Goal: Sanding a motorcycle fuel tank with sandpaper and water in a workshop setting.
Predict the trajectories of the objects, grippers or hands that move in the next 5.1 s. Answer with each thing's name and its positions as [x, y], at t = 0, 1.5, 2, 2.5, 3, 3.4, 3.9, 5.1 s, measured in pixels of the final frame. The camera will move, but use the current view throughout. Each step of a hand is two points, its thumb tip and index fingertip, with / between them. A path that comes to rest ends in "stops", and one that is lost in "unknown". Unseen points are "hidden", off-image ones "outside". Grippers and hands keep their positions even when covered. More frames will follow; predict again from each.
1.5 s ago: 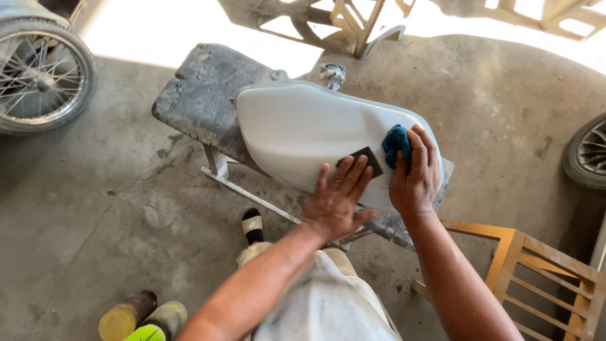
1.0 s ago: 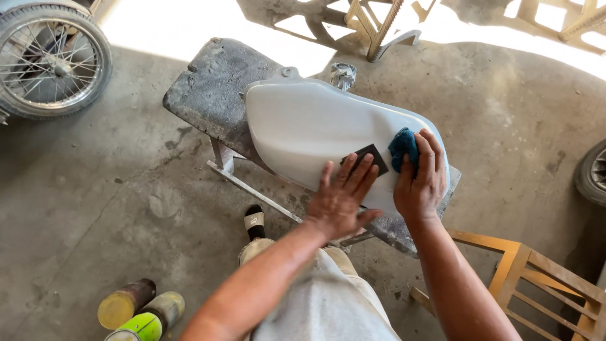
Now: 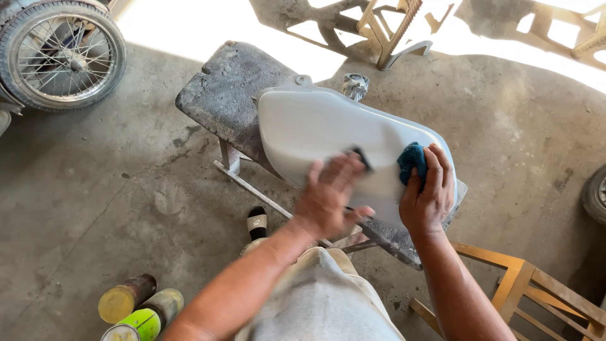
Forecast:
light grey motorcycle fuel tank: [354, 149] [352, 157] [349, 156] [356, 155] [340, 155] [336, 150] [332, 141] [326, 118]
black sandpaper piece: [357, 160] hidden [389, 135] [334, 109] [277, 97] [260, 108] [271, 93] [277, 75]
crumpled blue cloth: [411, 162] [409, 167] [408, 167] [411, 165] [404, 151] [302, 97] [376, 119] [311, 101]
left hand: [369, 212]/[362, 162] [364, 143]/[340, 103] [394, 181]/[390, 126] [353, 154]/[342, 114] [299, 127]/[292, 101] [264, 125]/[261, 103] [271, 111]/[274, 90] [283, 80]/[281, 75]
right hand: [418, 169]/[427, 149] [416, 173]/[425, 153] [413, 171]/[424, 152] [416, 173]/[425, 152] [408, 158]/[418, 140] [296, 104]/[312, 86] [367, 126]/[381, 112] [303, 115]/[313, 94]

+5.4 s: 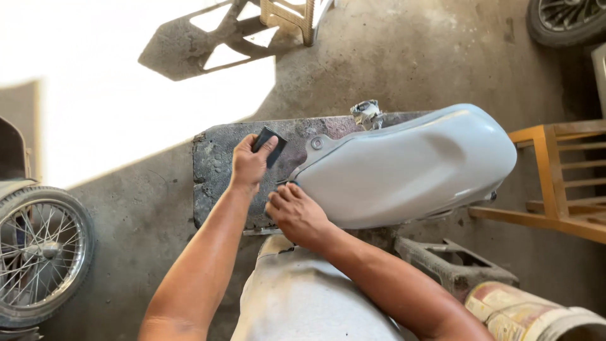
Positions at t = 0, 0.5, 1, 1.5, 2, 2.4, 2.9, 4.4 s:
black sandpaper piece: [269, 146] [318, 150] [337, 136] [342, 125] [323, 141] [314, 149] [307, 139] [293, 144]
crumpled blue cloth: [374, 164] [382, 165] [379, 163] [378, 156] [380, 161] [379, 160] [379, 163] [341, 158]
left hand: [273, 140]/[270, 148] [329, 152]/[316, 146] [344, 143]/[333, 133] [348, 134]/[336, 123] [335, 145]/[322, 138] [324, 152]/[312, 146] [318, 145]/[305, 141] [304, 147]/[295, 146]
right hand: [286, 215]/[276, 202] [386, 169]/[387, 149] [382, 169]/[381, 149] [381, 170]/[381, 151] [380, 171]/[380, 152] [381, 172]/[382, 152] [379, 170]/[382, 153] [345, 173]/[342, 153]

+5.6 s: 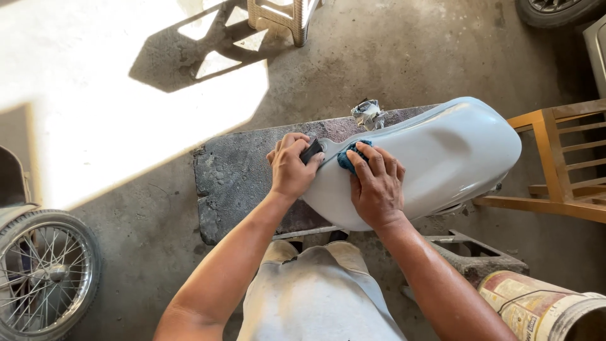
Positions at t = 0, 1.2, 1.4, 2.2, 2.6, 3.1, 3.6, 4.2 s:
light grey motorcycle fuel tank: [409, 164] [408, 165] [408, 166] [392, 169] [396, 165] [418, 148] [429, 145] [437, 143]
black sandpaper piece: [312, 151] [280, 182] [270, 183] [295, 144] [358, 128] [416, 97] [443, 88] [430, 84]
crumpled blue cloth: [350, 156] [348, 157] [319, 146] [324, 155] [455, 123] [459, 117] stops
left hand: [320, 160]/[309, 155] [292, 185]/[283, 181] [281, 180]/[275, 186] [305, 144]/[299, 141] [365, 137]/[359, 127] [420, 105]/[414, 96] [448, 96]/[438, 88] [444, 98]/[426, 92]
right hand: [354, 173]/[349, 153] [350, 169]/[347, 150] [318, 156]/[320, 143] [344, 157]/[337, 148] [454, 130]/[460, 118] stops

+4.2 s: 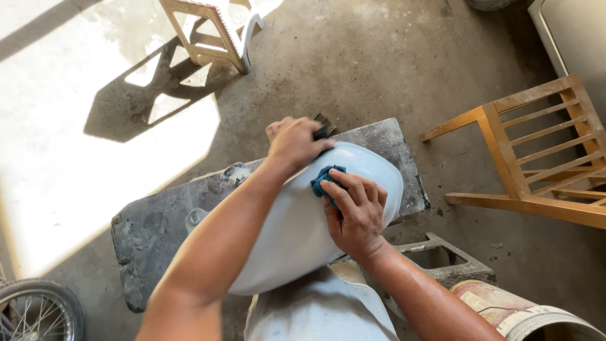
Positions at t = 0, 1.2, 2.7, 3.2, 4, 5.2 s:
light grey motorcycle fuel tank: [299, 216] [259, 230] [280, 219] [278, 229] [308, 225] [303, 226]
black sandpaper piece: [321, 132] [190, 217] [412, 167] [373, 156] [335, 144] [337, 141]
crumpled blue cloth: [325, 180] [282, 184] [342, 187] [333, 185] [339, 180] [337, 177]
left hand: [334, 146]/[321, 139] [198, 219]/[190, 211] [342, 181]/[330, 156] [342, 181]/[320, 163] [354, 177]/[311, 155] [352, 176]/[312, 154]
right hand: [325, 197]/[324, 183] [288, 201]/[281, 184] [419, 164]/[424, 150] [369, 159]/[370, 153] [336, 144]/[337, 140] [331, 143]/[333, 139]

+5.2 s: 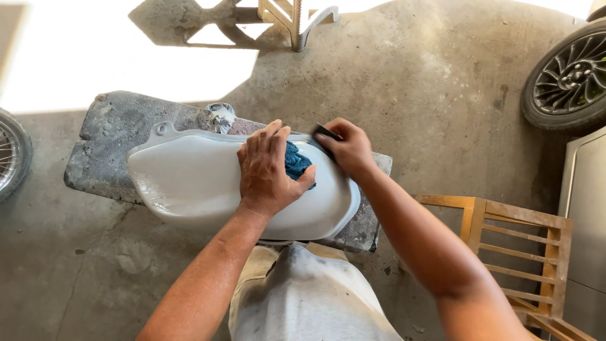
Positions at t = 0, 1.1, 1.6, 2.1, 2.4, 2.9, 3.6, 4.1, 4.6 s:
light grey motorcycle fuel tank: [242, 186] [241, 191] [242, 182] [239, 183] [232, 188] [227, 186] stops
black sandpaper piece: [325, 138] [369, 222] [391, 215] [353, 205] [326, 228] [331, 225] [356, 184] [355, 177] [354, 176]
crumpled blue cloth: [296, 162] [311, 148] [354, 220] [323, 178] [322, 178] [321, 183] [321, 186] stops
left hand: [311, 169]/[285, 129] [317, 148]/[302, 132] [351, 200]/[360, 176] [318, 184]/[327, 151] [317, 185]/[324, 153] [316, 189]/[323, 158] [316, 194]/[325, 162] stops
right hand: [318, 137]/[322, 135] [372, 217]/[372, 217] [398, 211]/[398, 210] [356, 200]/[357, 201] [330, 224]/[332, 225] [335, 218]/[338, 220] [355, 185]/[359, 188] [355, 176]/[358, 181] [356, 172]/[359, 178]

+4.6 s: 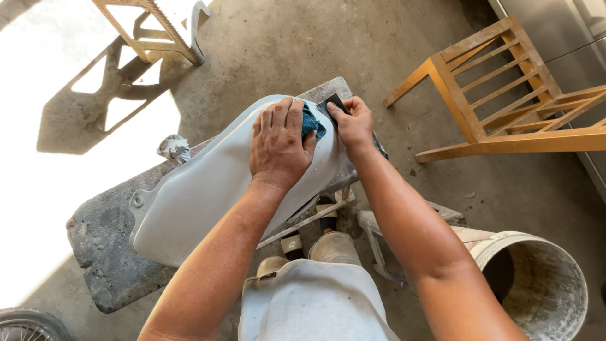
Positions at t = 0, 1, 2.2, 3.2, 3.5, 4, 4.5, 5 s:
light grey motorcycle fuel tank: [236, 183] [234, 179] [256, 168] [257, 188] [256, 189] [236, 193] stops
black sandpaper piece: [331, 107] [330, 104] [382, 149] [271, 117] [263, 120] [251, 125] [259, 128] [224, 159]
crumpled blue cloth: [312, 123] [309, 119] [276, 117] [214, 195] [175, 213] [167, 211] stops
left hand: [313, 134]/[299, 100] [313, 131]/[294, 98] [271, 127]/[261, 101] [217, 208]/[200, 189] [179, 226]/[160, 207] [175, 223]/[152, 204] stops
right hand: [330, 103]/[336, 106] [331, 101]/[338, 105] [386, 140]/[388, 140] [267, 160]/[270, 113] [261, 176]/[258, 129] [236, 173]/[247, 124] [245, 189]/[253, 128] [221, 214]/[231, 153]

